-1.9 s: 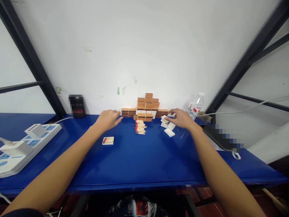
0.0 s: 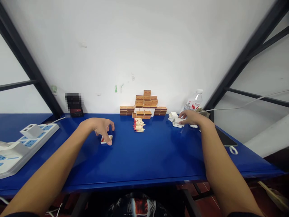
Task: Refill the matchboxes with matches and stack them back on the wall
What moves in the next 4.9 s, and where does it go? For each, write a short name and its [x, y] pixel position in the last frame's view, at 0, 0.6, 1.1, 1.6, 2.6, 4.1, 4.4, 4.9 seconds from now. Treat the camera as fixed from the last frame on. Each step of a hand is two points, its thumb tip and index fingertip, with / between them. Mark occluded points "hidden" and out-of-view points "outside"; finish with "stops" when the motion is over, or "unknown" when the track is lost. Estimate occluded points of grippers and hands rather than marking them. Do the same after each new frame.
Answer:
white matchbox tray: [107, 140] [114, 136] [132, 136] [136, 135] [139, 131] [139, 127] [139, 126] [143, 121]
left hand: [109, 144]/[113, 132] [117, 139]/[119, 134] [134, 140]/[137, 134] [140, 138]/[139, 132] [136, 134]/[134, 134] [139, 133]/[140, 122] [138, 133]/[139, 121] [135, 133]/[137, 121]
right hand: [180, 123]/[180, 119] [171, 123]/[174, 121] [141, 141]/[139, 134] [140, 141]/[140, 136] [140, 136]/[143, 134] [141, 124]/[145, 130] [143, 122]/[147, 129] [146, 118]/[149, 125]

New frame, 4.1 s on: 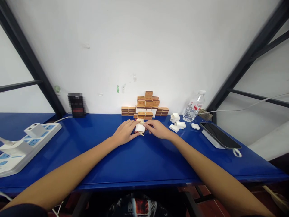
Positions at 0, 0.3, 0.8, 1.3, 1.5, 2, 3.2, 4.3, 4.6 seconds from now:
white matchbox tray: [140, 128] [141, 126] [144, 121] [162, 113] [161, 114] [168, 111] [171, 122] stops
left hand: [140, 134]/[141, 122] [139, 133]/[140, 121] [136, 133]/[138, 122] [141, 141]/[138, 132] [141, 138]/[138, 134] [141, 136]/[140, 134] [141, 135]/[139, 134] [123, 119]/[120, 122] [125, 123]/[124, 125]
right hand: [142, 124]/[146, 131] [144, 123]/[148, 130] [147, 118]/[150, 125] [166, 111]/[167, 116] [165, 112]/[166, 116] [170, 111]/[171, 114] [172, 126]/[175, 126] [156, 120]/[157, 122] [152, 122]/[153, 123]

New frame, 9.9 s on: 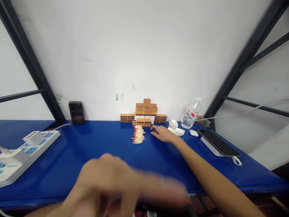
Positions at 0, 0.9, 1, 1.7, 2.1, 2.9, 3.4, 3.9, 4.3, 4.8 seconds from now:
white matchbox tray: [171, 130] [152, 133] [142, 144] [137, 149] stops
small bunch of red-tipped matches: hidden hidden hidden hidden [139, 140] [140, 137] [136, 144] [136, 147] stops
right hand: [153, 133]/[152, 131] [154, 137]/[156, 138] [145, 147]/[147, 147] [137, 142]/[140, 140] [139, 141]/[142, 141] [142, 138]/[146, 140] [136, 147]/[139, 148] [139, 147]/[138, 149] stops

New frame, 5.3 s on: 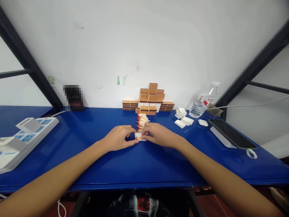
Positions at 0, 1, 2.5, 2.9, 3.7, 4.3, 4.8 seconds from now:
right hand: [143, 137]/[144, 138] [143, 135]/[145, 136] [139, 138]/[140, 138] [138, 140]/[140, 141] [144, 138]/[144, 139] [150, 125]/[151, 127] [146, 132]/[147, 132]

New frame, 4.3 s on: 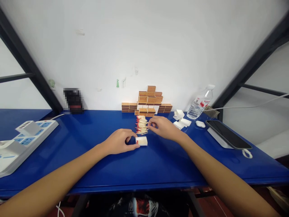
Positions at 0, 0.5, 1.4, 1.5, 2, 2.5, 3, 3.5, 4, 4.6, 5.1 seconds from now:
small bunch of red-tipped matches: hidden hidden [143, 130] [143, 128] [143, 126] [140, 136] [139, 137] [139, 138] stops
right hand: [149, 127]/[150, 129] [146, 134]/[146, 134] [147, 130]/[149, 132] [147, 129]/[149, 131] [145, 126]/[148, 128] [144, 136]/[145, 138] [144, 136]/[144, 139] [145, 135]/[143, 137] [141, 136]/[141, 138] [143, 138]/[144, 139] [144, 133]/[140, 134]

